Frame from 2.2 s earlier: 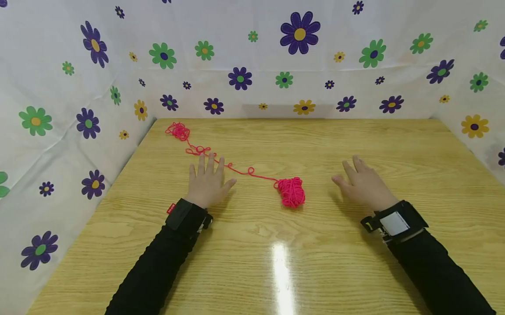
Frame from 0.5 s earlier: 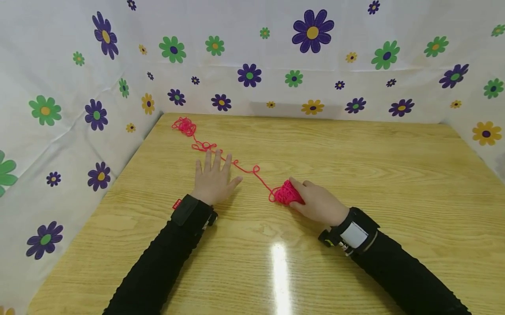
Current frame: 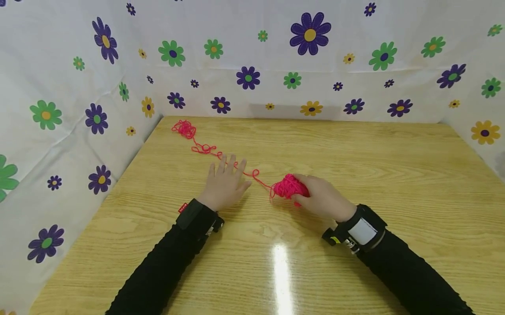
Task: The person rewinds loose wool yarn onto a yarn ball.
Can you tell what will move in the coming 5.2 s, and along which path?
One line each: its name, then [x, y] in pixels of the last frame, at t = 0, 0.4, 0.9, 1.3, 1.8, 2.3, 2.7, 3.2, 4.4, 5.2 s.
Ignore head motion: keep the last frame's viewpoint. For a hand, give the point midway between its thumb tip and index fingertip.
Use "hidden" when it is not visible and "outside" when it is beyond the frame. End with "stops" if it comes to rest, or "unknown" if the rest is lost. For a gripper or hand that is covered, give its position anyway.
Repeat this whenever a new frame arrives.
pink yarn ball: [290, 187] [295, 177] [300, 170] [305, 166] [303, 168] [298, 179] [299, 189] [291, 209] [300, 169] [304, 159]
loose tangle of pink yarn: [185, 131] [185, 131] [187, 131] [189, 130] [191, 130] [195, 135] stops
left hand: [241, 169] [267, 175] [276, 181] [286, 190] [290, 205] [298, 215] [296, 205] [284, 185] [276, 173] [287, 197]
right hand: [281, 184] [286, 175] [291, 168] [296, 164] [295, 165] [291, 179] [286, 191] [285, 200] [296, 167] [299, 157]

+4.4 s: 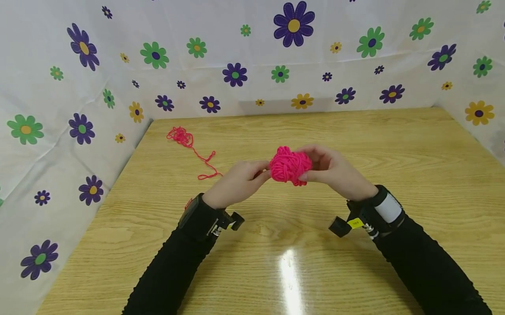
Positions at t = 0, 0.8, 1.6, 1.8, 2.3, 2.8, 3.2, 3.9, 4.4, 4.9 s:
pink yarn ball: [290, 166] [294, 155] [284, 190] [279, 200] [279, 207] [286, 192] [294, 164] [307, 139] [303, 143] [286, 169]
loose tangle of pink yarn: [181, 137] [183, 137] [193, 148] [193, 149] [193, 149] [193, 148] [194, 149] [194, 149] [201, 155] [210, 166]
left hand: [266, 172] [278, 195] [267, 194] [265, 186] [261, 178] [261, 178] [264, 180] [267, 183] [274, 193] [269, 194]
right hand: [285, 164] [289, 154] [275, 183] [273, 191] [273, 198] [282, 184] [291, 163] [303, 143] [298, 144] [278, 167]

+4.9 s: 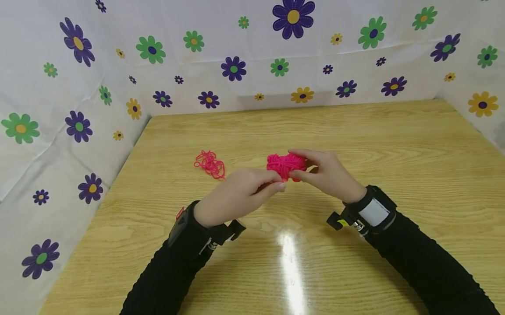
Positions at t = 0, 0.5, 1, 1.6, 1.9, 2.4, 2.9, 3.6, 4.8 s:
pink yarn ball: [286, 165] [272, 197] [277, 194] [291, 155] [295, 144] [306, 133] [298, 145] [281, 193] [302, 147]
loose tangle of pink yarn: [210, 164] [207, 163] [207, 162] [209, 162] [210, 163] [212, 165] [216, 172] hidden [217, 173]
left hand: [270, 190] [263, 174] [259, 170] [263, 173] [268, 178] [272, 183] [271, 190] [256, 174] [266, 180]
right hand: [279, 164] [268, 186] [275, 184] [288, 153] [294, 144] [302, 135] [295, 146] [278, 185] [300, 145]

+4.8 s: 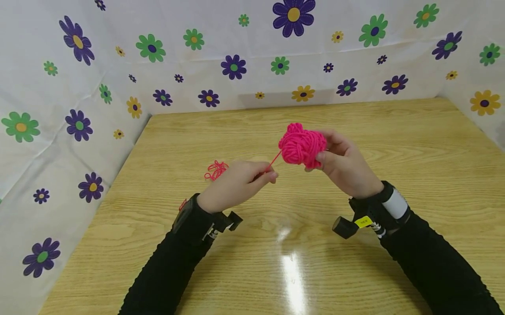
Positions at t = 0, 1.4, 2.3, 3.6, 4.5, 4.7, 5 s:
pink yarn ball: [302, 146] [282, 185] [292, 192] [308, 133] [278, 208] [282, 214] [289, 202]
loose tangle of pink yarn: [217, 171] [217, 173] hidden [226, 183] [249, 212] stops
left hand: [266, 179] [263, 182] [264, 179] [271, 194] [267, 184] [265, 181] [263, 177]
right hand: [300, 144] [277, 179] [288, 180] [304, 136] [274, 197] [278, 200] [286, 191]

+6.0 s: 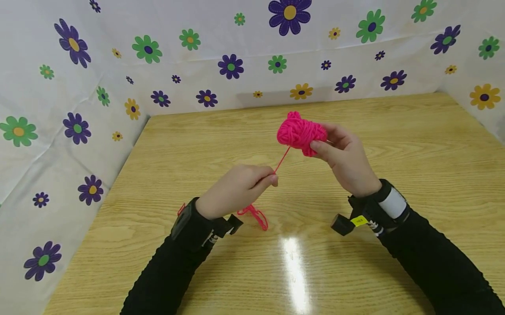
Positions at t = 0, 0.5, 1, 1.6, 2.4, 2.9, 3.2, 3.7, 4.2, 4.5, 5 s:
pink yarn ball: [301, 134] [298, 140] [280, 180] [276, 198] [303, 145] [313, 123] [306, 129] [284, 167] [275, 203] [282, 192] [288, 157]
loose tangle of pink yarn: [253, 214] [259, 224] [251, 216] [238, 201] [242, 206] [258, 209] [268, 210] [246, 221] [239, 204] [239, 201] [253, 207]
left hand: [268, 182] [271, 194] [264, 186] [256, 174] [263, 177] [269, 185] [273, 195] [268, 193] [258, 175] [257, 174] [268, 181]
right hand: [300, 136] [294, 143] [273, 176] [275, 187] [303, 141] [310, 127] [303, 133] [280, 167] [273, 190] [280, 180] [291, 154]

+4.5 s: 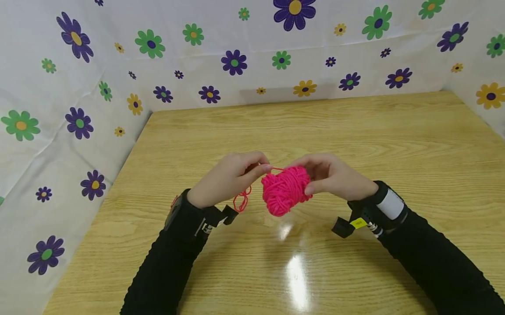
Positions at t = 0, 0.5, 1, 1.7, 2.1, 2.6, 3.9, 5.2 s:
pink yarn ball: [286, 190] [293, 155] [294, 143] [299, 142] [292, 162] [282, 202] [320, 123] [287, 180]
loose tangle of pink yarn: [242, 199] [256, 205] [262, 211] [257, 211] [250, 204] [246, 191] [278, 201] [281, 202]
left hand: [261, 171] [271, 179] [277, 186] [269, 188] [263, 183] [256, 170] [271, 186] [272, 192]
right hand: [284, 178] [295, 151] [293, 143] [297, 142] [287, 159] [279, 190] [319, 127] [279, 178]

